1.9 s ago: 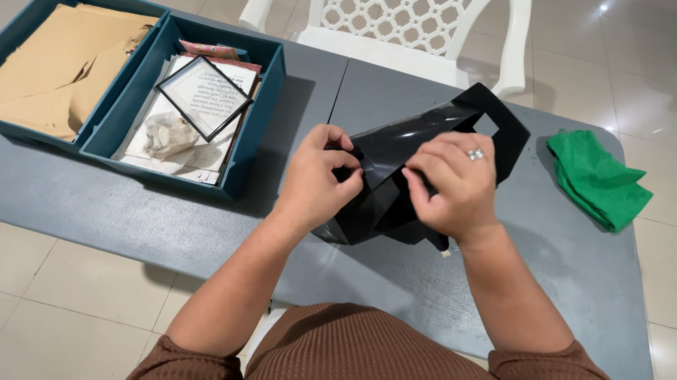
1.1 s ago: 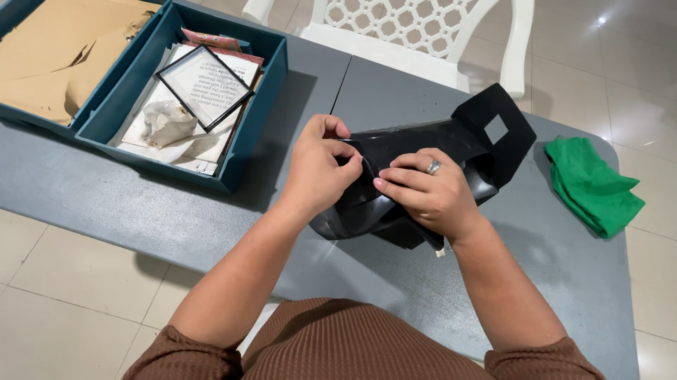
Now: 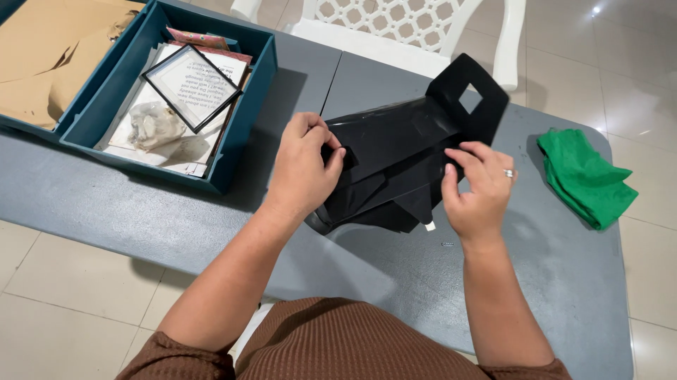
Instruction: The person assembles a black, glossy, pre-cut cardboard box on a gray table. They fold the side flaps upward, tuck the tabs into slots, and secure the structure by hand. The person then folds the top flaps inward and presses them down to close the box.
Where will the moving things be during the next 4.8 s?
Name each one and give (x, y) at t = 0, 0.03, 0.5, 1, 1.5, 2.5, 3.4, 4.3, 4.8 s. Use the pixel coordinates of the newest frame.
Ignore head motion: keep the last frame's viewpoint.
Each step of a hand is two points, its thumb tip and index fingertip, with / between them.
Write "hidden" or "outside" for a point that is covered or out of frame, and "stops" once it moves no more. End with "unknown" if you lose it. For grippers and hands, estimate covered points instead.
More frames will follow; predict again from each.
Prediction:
black glossy folding box: (398, 163) (398, 162) (380, 164) (384, 164) (380, 156) (386, 160) (382, 158) (372, 161) (371, 165)
left hand: (339, 151)/(331, 148) (338, 149)/(330, 147) (318, 133)/(311, 125) (393, 168)/(386, 127) (378, 158)/(388, 128) (383, 168)/(391, 137) (365, 143)/(368, 115) (356, 137)/(357, 108) (377, 163)/(385, 129)
right hand: (451, 166)/(454, 151) (449, 167)/(450, 153) (430, 182)/(431, 178) (446, 156)/(459, 144) (408, 152)/(431, 136) (434, 145)/(457, 127) (427, 144)/(452, 138) (454, 151)/(449, 139) (454, 163)/(435, 144)

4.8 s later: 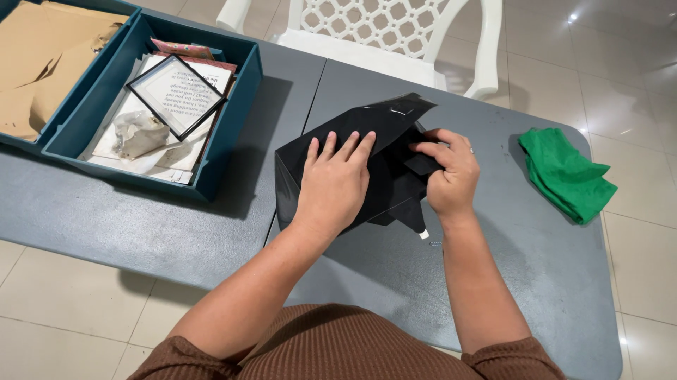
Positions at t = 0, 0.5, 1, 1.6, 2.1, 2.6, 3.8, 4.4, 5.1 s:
black glossy folding box: (358, 167) (371, 161) (355, 159) (356, 153) (355, 151) (349, 155) (353, 148) (340, 131) (336, 149)
left hand: (362, 165)/(369, 132) (348, 164)/(367, 132) (360, 165)/(373, 155) (353, 169)/(314, 114) (296, 150)/(273, 101) (264, 137)/(262, 113) (333, 157)/(338, 100) (302, 122)/(298, 77) (285, 129)/(292, 98)
right hand: (438, 163)/(419, 145) (460, 123)/(463, 104) (402, 163)/(392, 136) (375, 157)/(372, 128) (395, 130)/(388, 118) (396, 129)/(385, 111) (386, 147)/(386, 128) (353, 161)/(357, 137) (312, 173)/(332, 159)

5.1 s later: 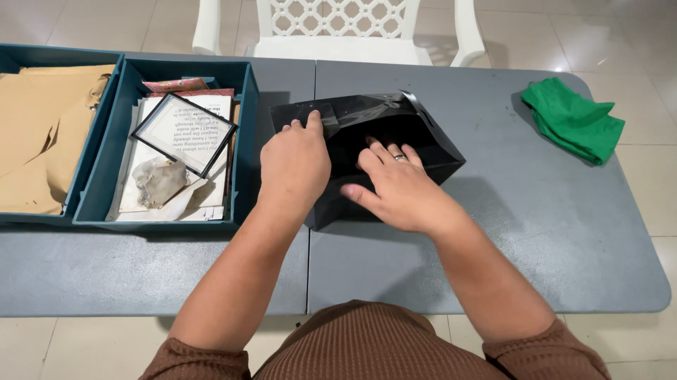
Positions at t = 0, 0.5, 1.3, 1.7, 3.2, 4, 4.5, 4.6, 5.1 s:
black glossy folding box: (368, 154) (375, 174) (380, 174) (385, 178) (392, 177) (398, 177) (391, 163) (393, 166) (394, 179)
left hand: (311, 145)/(310, 113) (315, 155)/(314, 138) (322, 152)/(323, 132) (327, 154)/(330, 130) (349, 147)/(346, 147) (344, 150)/(348, 146) (343, 165)/(350, 156) (347, 164)/(350, 157) (365, 205)/(351, 143)
right hand: (352, 184)/(365, 164) (357, 171)/(357, 165) (364, 158)/(364, 162) (370, 167)/(360, 164) (390, 171)/(379, 164) (383, 181)/(366, 164) (384, 192)/(362, 164) (378, 190)/(359, 153) (365, 175)/(363, 162)

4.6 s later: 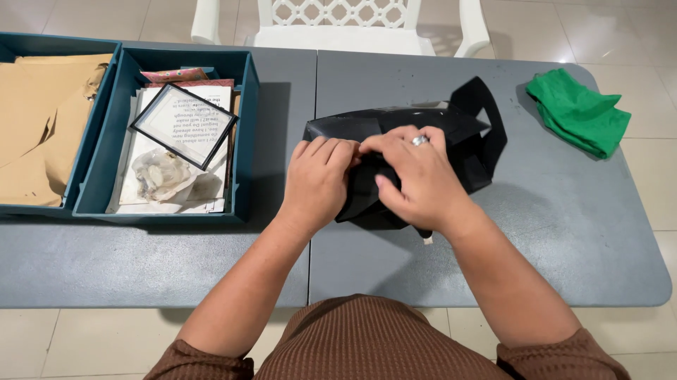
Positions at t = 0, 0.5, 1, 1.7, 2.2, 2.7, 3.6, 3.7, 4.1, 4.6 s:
black glossy folding box: (398, 163) (399, 176) (393, 177) (385, 169) (403, 164) (406, 166) (404, 167) (402, 167) (405, 168) (396, 163)
left hand: (350, 160)/(354, 153) (369, 202)/(355, 138) (373, 207)/(344, 129) (344, 159)/(340, 147) (352, 155)/(348, 150) (352, 156)/(350, 147) (459, 154)/(448, 97) (464, 129)/(448, 90) (366, 159)/(358, 149) (423, 168)/(377, 149)
right hand: (382, 186)/(363, 150) (369, 171)/(367, 158) (359, 164)/(361, 153) (393, 144)/(394, 141) (463, 141)/(497, 105) (460, 144)/(484, 112) (468, 145)/(494, 117) (466, 144)/(493, 117) (470, 146)/(493, 119) (466, 147)/(462, 137)

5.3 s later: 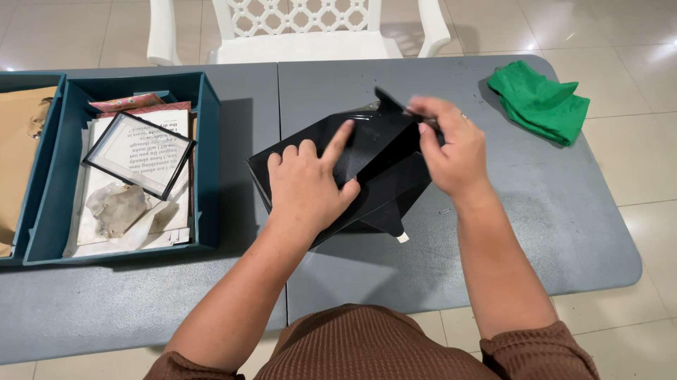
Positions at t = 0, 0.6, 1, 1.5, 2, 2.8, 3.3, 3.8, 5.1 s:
black glossy folding box: (341, 171) (333, 171) (330, 170) (340, 168) (344, 171) (347, 170) (349, 176) (354, 177) (338, 173)
left hand: (352, 185)/(347, 123) (351, 181)/(344, 131) (344, 170)/(364, 124) (343, 163)/(363, 122) (348, 163)/(369, 122) (352, 166)/(376, 125) (351, 167)/(374, 124) (350, 169)/(373, 132) (273, 123)/(293, 107)
right hand: (424, 124)/(418, 101) (374, 181)/(363, 145) (394, 173)/(391, 152) (358, 208)/(383, 156) (370, 173)/(383, 170) (377, 176)/(389, 163) (380, 206)/(374, 172) (415, 209)/(396, 201) (388, 219)/(380, 214)

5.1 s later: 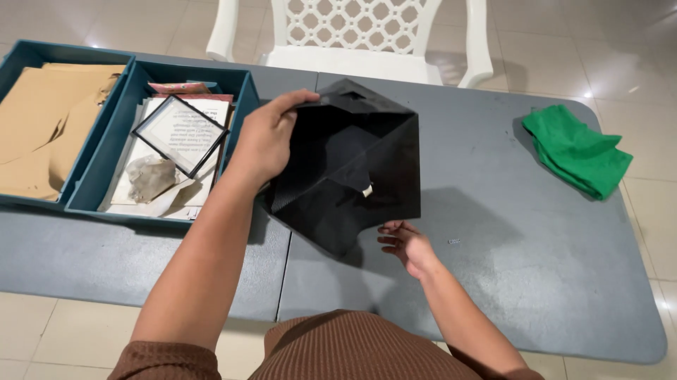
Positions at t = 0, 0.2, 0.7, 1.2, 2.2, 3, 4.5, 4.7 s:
black glossy folding box: (345, 167) (340, 185) (351, 177) (352, 184) (361, 176) (357, 171) (363, 192) (365, 195)
left hand: (291, 112)/(312, 100) (311, 127)/(331, 118) (351, 165)/(357, 128) (371, 179)/(378, 146) (304, 163)/(300, 128) (311, 175)/(300, 161) (312, 177)/(312, 166) (313, 176)/(313, 170)
right hand: (396, 229)/(389, 223) (423, 206)/(414, 204) (388, 208)/(389, 182) (401, 171)/(395, 147) (392, 163)/(382, 144) (328, 171)/(329, 175) (360, 191)/(358, 190) (367, 205)/(372, 211)

